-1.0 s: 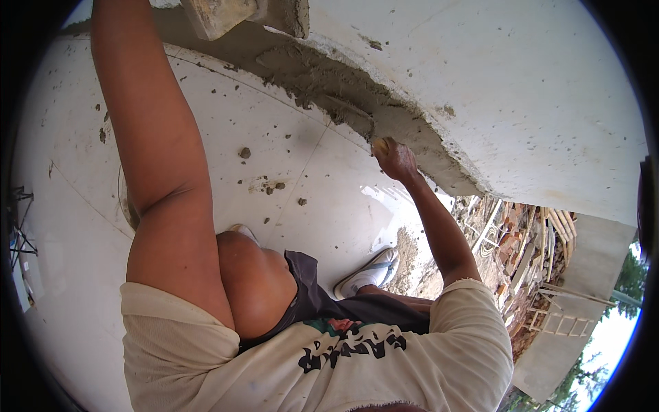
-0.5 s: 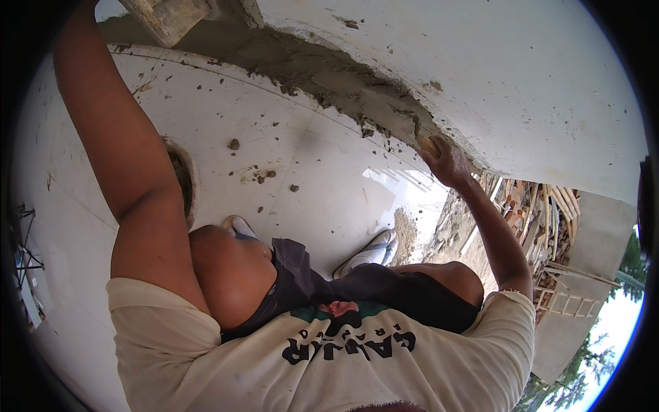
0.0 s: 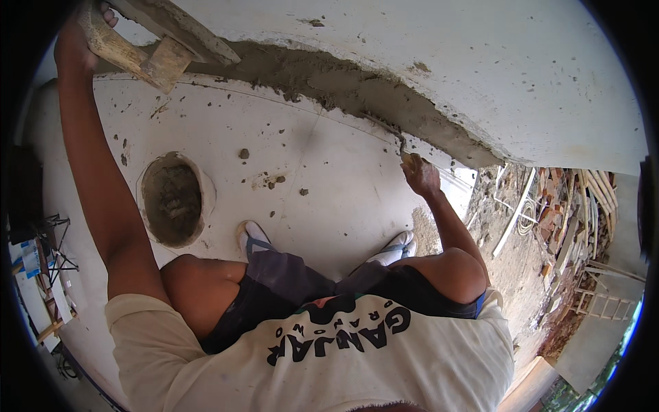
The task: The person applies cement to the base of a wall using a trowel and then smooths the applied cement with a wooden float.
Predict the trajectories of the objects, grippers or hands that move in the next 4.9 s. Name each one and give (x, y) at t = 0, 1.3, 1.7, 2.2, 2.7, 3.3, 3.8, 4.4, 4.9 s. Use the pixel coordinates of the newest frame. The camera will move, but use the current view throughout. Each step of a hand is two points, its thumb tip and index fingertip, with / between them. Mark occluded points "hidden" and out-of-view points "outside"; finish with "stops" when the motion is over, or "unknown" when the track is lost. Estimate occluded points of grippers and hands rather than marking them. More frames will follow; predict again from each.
long wooden float: hidden (270, 118) (285, 114) (296, 109) (293, 104) (349, 98) (362, 132) (340, 121) (368, 106)
pointed trowel with wooden handle: (401, 142) (389, 139) (378, 173) stops
right hand: (404, 167)/(412, 157) (388, 165)/(398, 157) (393, 194)/(401, 182) (347, 140)/(350, 134) (324, 114)/(322, 118) (401, 129)/(390, 127) (402, 153)/(395, 154) (376, 143)/(373, 143) (408, 127)/(399, 129)

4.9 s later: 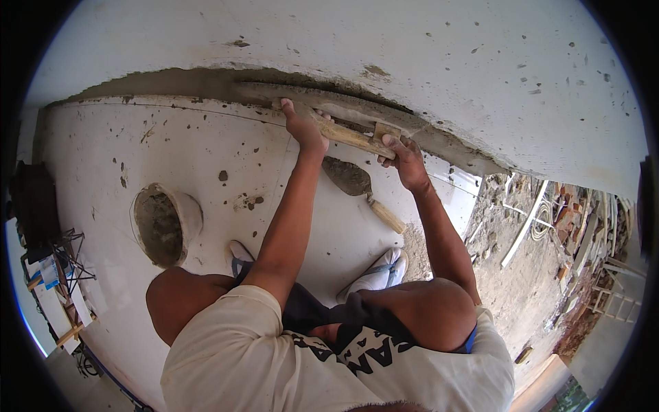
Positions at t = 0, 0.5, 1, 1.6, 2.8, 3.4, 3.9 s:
long wooden float: (338, 117) (380, 144) (356, 143) (285, 110) (319, 115) (295, 99) (323, 105)
left hand: (280, 103)/(306, 98) (332, 123)/(355, 119) (308, 125)/(330, 122) (239, 102)/(260, 98) (278, 106)/(295, 103) (247, 83)/(266, 80) (282, 92)/(301, 89)
right hand: (384, 138)/(378, 139) (437, 181)/(426, 178) (400, 159)/(395, 162) (324, 123)/(322, 132) (368, 134)/(362, 138) (348, 112)/(340, 118) (517, 147)/(520, 135)

